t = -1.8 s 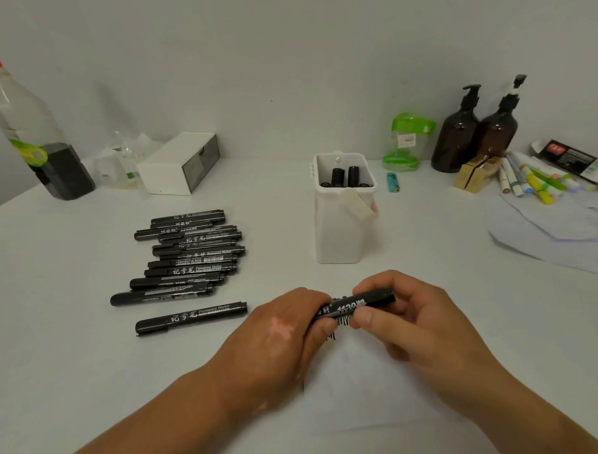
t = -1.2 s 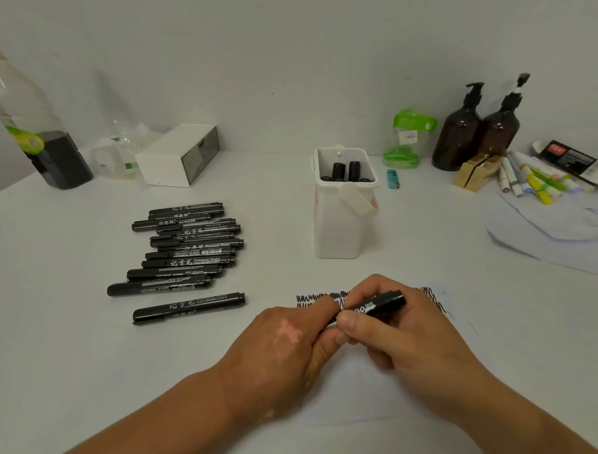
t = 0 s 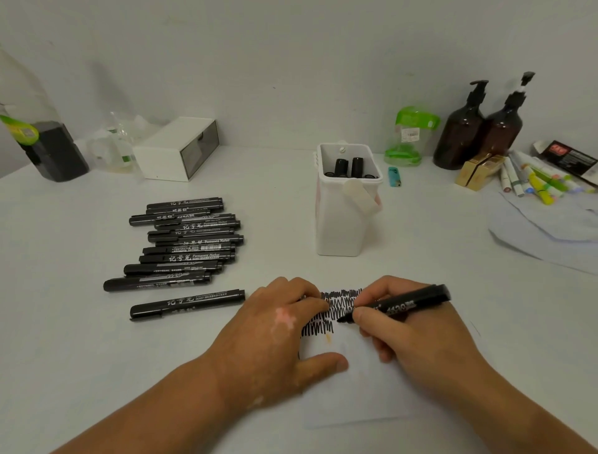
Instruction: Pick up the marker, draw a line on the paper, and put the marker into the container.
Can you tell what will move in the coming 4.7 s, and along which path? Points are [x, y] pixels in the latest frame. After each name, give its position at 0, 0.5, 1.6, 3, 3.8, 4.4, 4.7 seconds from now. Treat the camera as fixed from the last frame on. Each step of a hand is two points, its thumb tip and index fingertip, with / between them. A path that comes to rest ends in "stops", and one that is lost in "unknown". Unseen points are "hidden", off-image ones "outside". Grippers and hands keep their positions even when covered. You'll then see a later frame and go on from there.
black marker: [394, 305] [388, 311] [394, 305] [360, 291] [350, 294] [315, 291] [295, 295]
left hand: [355, 362]/[338, 304] [355, 362]/[339, 303] [354, 363]/[338, 299] [309, 286]/[315, 289] [312, 286]/[298, 294] [311, 273]/[314, 257] [315, 283]/[327, 273]
right hand: [353, 310]/[356, 310] [350, 320]/[350, 315] [358, 318]/[362, 316] [376, 303]/[372, 294] [361, 310]/[369, 306] [343, 309]/[342, 295] [316, 273]/[303, 237]

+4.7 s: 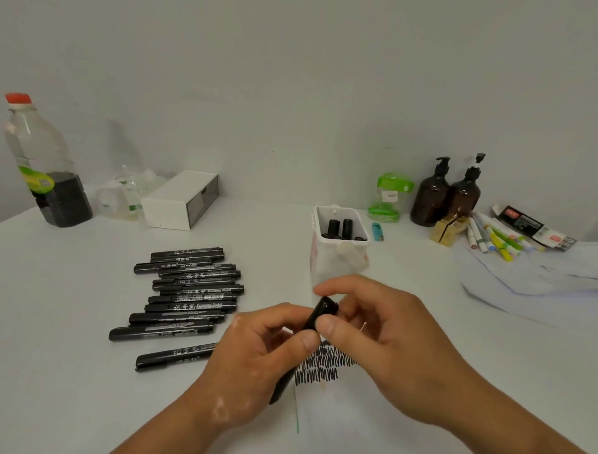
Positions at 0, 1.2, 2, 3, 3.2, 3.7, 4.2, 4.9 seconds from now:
black marker: [304, 346] [344, 229] hidden hidden hidden hidden hidden hidden
black marker: [187, 355] [187, 355] [187, 355] [222, 357] [268, 350] [347, 335] [358, 342] [363, 351]
left hand: [320, 335]/[329, 326] [313, 342]/[315, 337] [308, 343]/[310, 335] [222, 366]/[229, 354] [274, 359]/[280, 348] [346, 343]/[350, 338] [360, 357]/[338, 360] [363, 358]/[346, 359]
right hand: [324, 328]/[312, 296] [345, 217]/[339, 226] [393, 290]/[378, 296] [367, 365]/[367, 371] [365, 361]/[362, 355] [362, 342]/[368, 327] [342, 351]/[350, 344] [348, 359]/[355, 352]

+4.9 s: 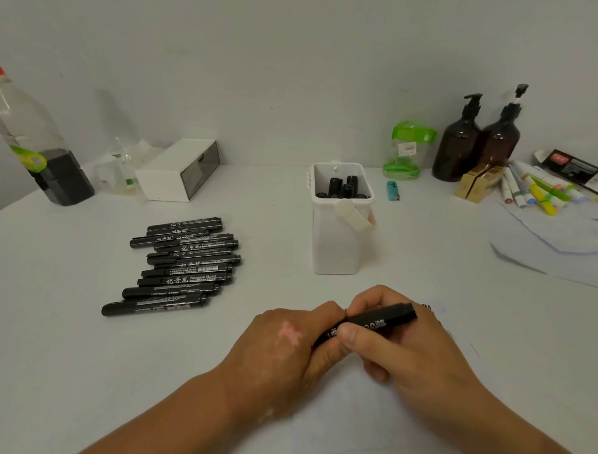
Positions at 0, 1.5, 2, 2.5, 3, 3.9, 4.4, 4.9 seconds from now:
black marker: [364, 324] [389, 328] [391, 323] [419, 308] [415, 296] [369, 308] stops
left hand: [360, 334]/[343, 334] [355, 389]/[343, 315] [356, 389]/[342, 312] [349, 378]/[338, 305] [316, 318]/[314, 282] [320, 298]/[328, 305] [320, 290]/[318, 317] [324, 294]/[319, 321]
right hand: [341, 335]/[350, 327] [357, 341]/[354, 333] [359, 334]/[361, 327] [382, 320]/[385, 319] [389, 302]/[382, 295] [373, 330]/[362, 295] [374, 314]/[358, 288] [365, 318]/[357, 291]

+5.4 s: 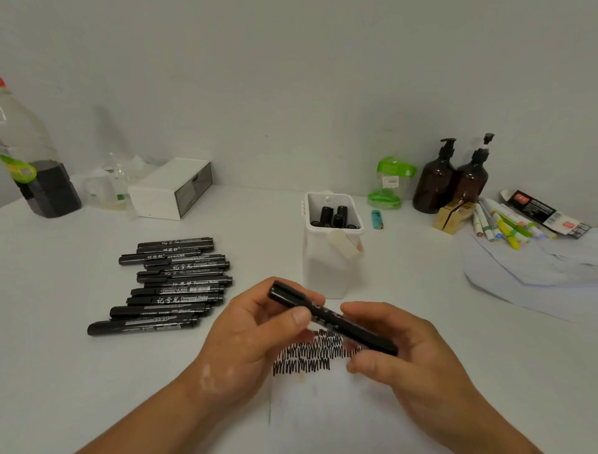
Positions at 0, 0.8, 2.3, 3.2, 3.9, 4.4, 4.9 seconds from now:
black marker: [333, 320] [332, 205] [337, 213] hidden hidden hidden hidden
black marker: [143, 326] [143, 326] [143, 326] [143, 326] [154, 338] [306, 353] [336, 333]
left hand: [314, 317]/[311, 299] [309, 314]/[304, 294] [299, 325]/[300, 321] [261, 309]/[265, 306] [169, 343]/[177, 328] [317, 363]/[325, 346] [327, 342]/[328, 338]
right hand: [353, 360]/[342, 311] [347, 151]/[350, 154] [332, 194]/[343, 205] [349, 347]/[357, 359] [349, 356]/[358, 370] [345, 357]/[341, 343] [351, 337]/[359, 320]

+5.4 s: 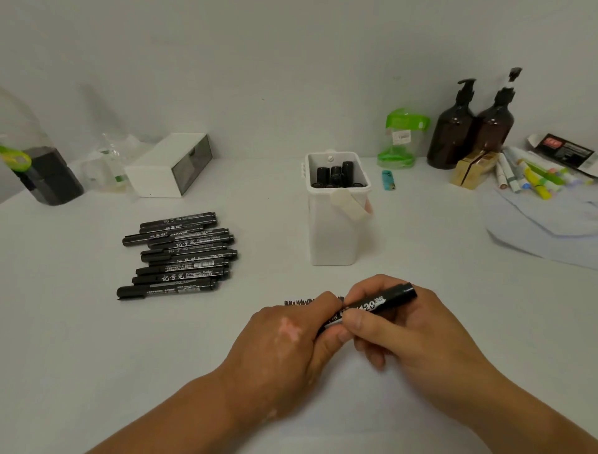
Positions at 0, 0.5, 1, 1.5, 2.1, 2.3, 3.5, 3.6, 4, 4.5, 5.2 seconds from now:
black marker: [366, 307] [418, 287] [392, 309] [388, 313] [393, 309] [394, 307] [406, 279] [399, 283] [367, 291] [350, 297] [348, 281]
left hand: [355, 318]/[342, 326] [356, 354]/[338, 293] [352, 369]/[338, 306] [350, 368]/[337, 305] [350, 368]/[337, 305] [351, 370]/[337, 306] [316, 310]/[319, 281] [322, 315]/[324, 288] [311, 291]/[320, 288] [305, 278]/[300, 297] [316, 294]/[321, 273]
right hand: [345, 318]/[344, 308] [396, 288]/[387, 286] [359, 317]/[357, 318] [357, 321]/[352, 317] [363, 322]/[358, 319] [362, 313]/[361, 315] [401, 277]/[395, 281] [394, 285]/[386, 284] [382, 311]/[378, 293] [348, 307]/[367, 306] [354, 304]/[362, 289]

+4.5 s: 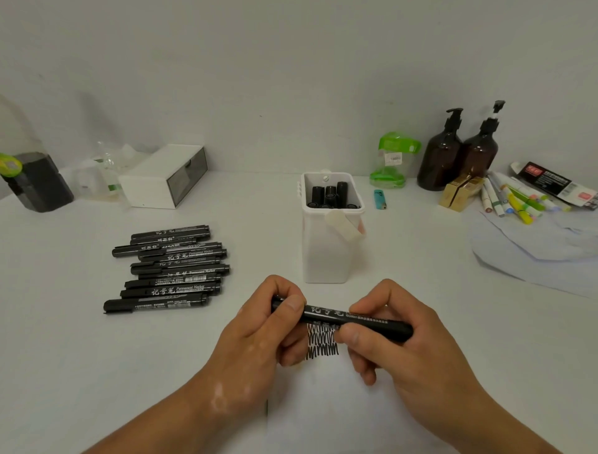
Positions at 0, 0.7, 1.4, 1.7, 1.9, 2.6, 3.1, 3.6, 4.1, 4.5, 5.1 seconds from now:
black marker: [342, 318] [341, 303] [322, 301] [358, 200] [391, 112] [337, 193] stops
black marker: [156, 303] [156, 303] [156, 303] [156, 303] [156, 303] [156, 303] [156, 303] [156, 303] [193, 312] [302, 340] [335, 326]
left hand: [298, 297]/[292, 316] [310, 315]/[315, 294] [310, 312]/[330, 306] [294, 294]/[307, 303] [289, 298]/[297, 300] [281, 303]/[286, 307] [269, 296]/[273, 299] [195, 302]/[196, 283] [217, 313]/[223, 304] [313, 346]/[321, 327] [322, 338]/[318, 336]
right hand: [340, 328]/[359, 328] [347, 326]/[354, 311] [312, 308]/[313, 285] [367, 169]/[379, 164] [404, 69]/[404, 68] [346, 190]/[340, 187] [368, 202]/[369, 212] [364, 326]/[367, 340] [369, 330]/[375, 343] [341, 351]/[336, 326] [359, 328]/[358, 311]

